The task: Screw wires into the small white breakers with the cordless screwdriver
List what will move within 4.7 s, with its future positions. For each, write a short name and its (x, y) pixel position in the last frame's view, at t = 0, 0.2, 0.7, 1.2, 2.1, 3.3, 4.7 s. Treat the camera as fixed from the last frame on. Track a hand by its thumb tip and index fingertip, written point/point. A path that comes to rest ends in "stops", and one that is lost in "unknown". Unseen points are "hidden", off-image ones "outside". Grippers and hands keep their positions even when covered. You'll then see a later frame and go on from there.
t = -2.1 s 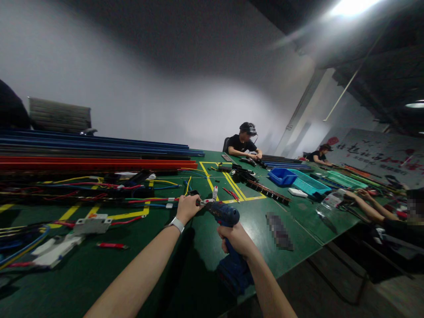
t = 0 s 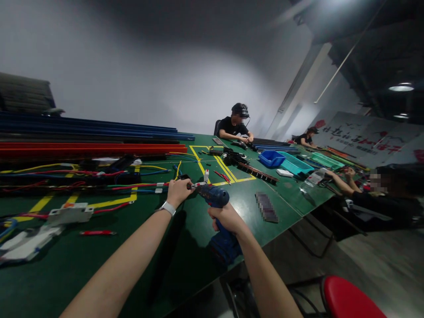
blue cordless screwdriver: (220, 222) (220, 222) (219, 221) (220, 221) (220, 220) (233, 204) (235, 205)
right hand: (210, 212)/(211, 211) (210, 212)/(210, 210) (210, 212)/(210, 210) (210, 212)/(211, 210) (210, 212)/(213, 211) (229, 198)/(229, 197) unknown

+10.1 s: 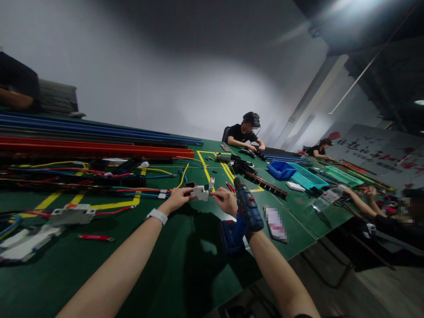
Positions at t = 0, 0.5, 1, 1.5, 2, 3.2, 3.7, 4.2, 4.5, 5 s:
blue cordless screwdriver: (240, 220) (240, 220) (240, 220) (238, 221) (237, 237) (235, 240) stops
right hand: (214, 196)/(210, 195) (211, 197)/(209, 196) (244, 208)/(242, 200) (232, 212)/(233, 205) (227, 219)/(227, 221) (223, 225)/(226, 224) stops

